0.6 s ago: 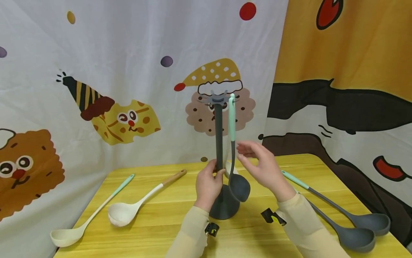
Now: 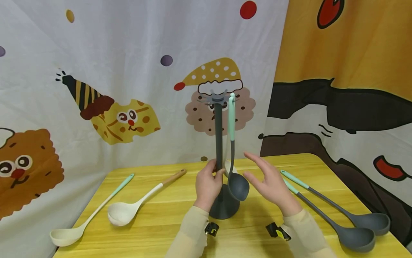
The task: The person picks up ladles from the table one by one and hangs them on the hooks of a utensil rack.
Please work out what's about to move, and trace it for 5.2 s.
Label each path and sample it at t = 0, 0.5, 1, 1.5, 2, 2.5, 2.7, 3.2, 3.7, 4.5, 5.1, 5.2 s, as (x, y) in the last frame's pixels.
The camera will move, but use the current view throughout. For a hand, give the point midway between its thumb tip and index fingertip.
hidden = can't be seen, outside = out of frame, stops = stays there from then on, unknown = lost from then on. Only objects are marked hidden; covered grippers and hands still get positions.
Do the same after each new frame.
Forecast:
gray ladle with mint handle: (232, 147) (232, 147) (232, 147) (232, 147) (231, 144) (229, 141) (229, 139) (226, 133) stops
right hand: (246, 164) (249, 168) (252, 175) (259, 179) (266, 181) (271, 181) (273, 181) (278, 181) (280, 181) (288, 186) (291, 189) (291, 189)

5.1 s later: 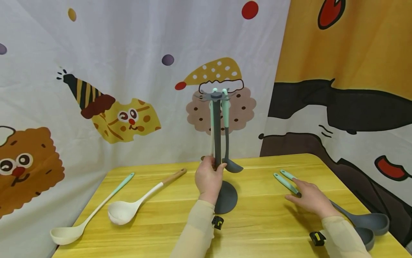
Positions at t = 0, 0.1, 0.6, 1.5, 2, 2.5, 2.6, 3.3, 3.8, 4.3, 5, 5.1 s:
gray ladle with mint handle: (299, 194) (299, 194) (299, 194) (313, 207) (313, 207) (313, 207) (313, 207) (306, 195) (293, 181) (285, 171) (281, 166) (280, 166)
right hand: (291, 189) (291, 189) (296, 193) (299, 199) (301, 199) (303, 199) (303, 199) (296, 189) (289, 178) (285, 167) (280, 161) (280, 160)

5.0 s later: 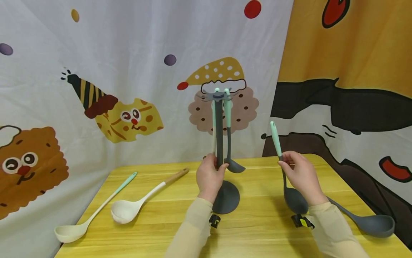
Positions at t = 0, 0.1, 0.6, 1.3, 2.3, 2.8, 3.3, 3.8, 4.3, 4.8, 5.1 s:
gray ladle with mint handle: (283, 167) (282, 166) (276, 162) (265, 148) (250, 139) (244, 137) (241, 138) (238, 139) stops
right hand: (283, 161) (282, 160) (276, 158) (265, 145) (250, 136) (244, 135) (241, 136) (238, 138) (240, 139) (243, 145) (244, 152)

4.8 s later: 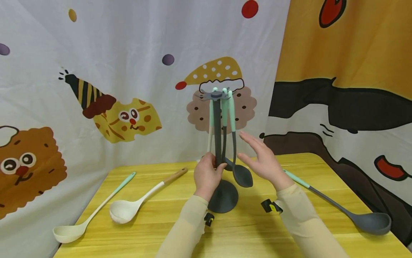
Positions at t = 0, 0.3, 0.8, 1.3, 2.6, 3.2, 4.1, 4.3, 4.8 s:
right hand: (241, 145) (242, 151) (247, 159) (253, 164) (280, 177) (287, 178) (299, 181) (302, 182) (311, 184)

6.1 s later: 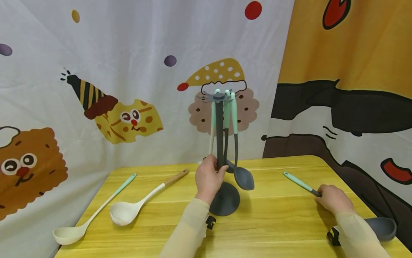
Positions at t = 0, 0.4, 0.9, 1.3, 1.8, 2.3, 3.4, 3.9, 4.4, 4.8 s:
gray ladle with mint handle: (335, 205) (334, 205) (328, 204) (320, 197) (311, 191) (299, 183) (283, 167) (273, 160) (262, 155) (251, 152)
right hand: (320, 199) (320, 200) (313, 198) (307, 192) (300, 187) (295, 180) (284, 166) (273, 160) (263, 157) (252, 154)

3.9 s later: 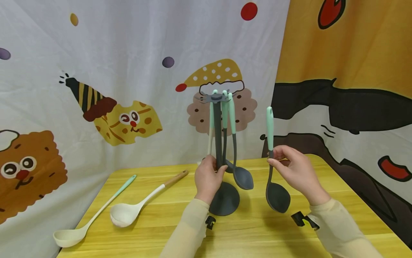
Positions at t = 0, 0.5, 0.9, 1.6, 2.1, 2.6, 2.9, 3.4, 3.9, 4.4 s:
gray ladle with mint handle: (271, 159) (261, 155) (249, 151) (235, 150) (232, 150) (230, 151) stops
right hand: (272, 159) (261, 156) (250, 153) (235, 151) (232, 151) (230, 152) (230, 151) (238, 135) (239, 116) (238, 101)

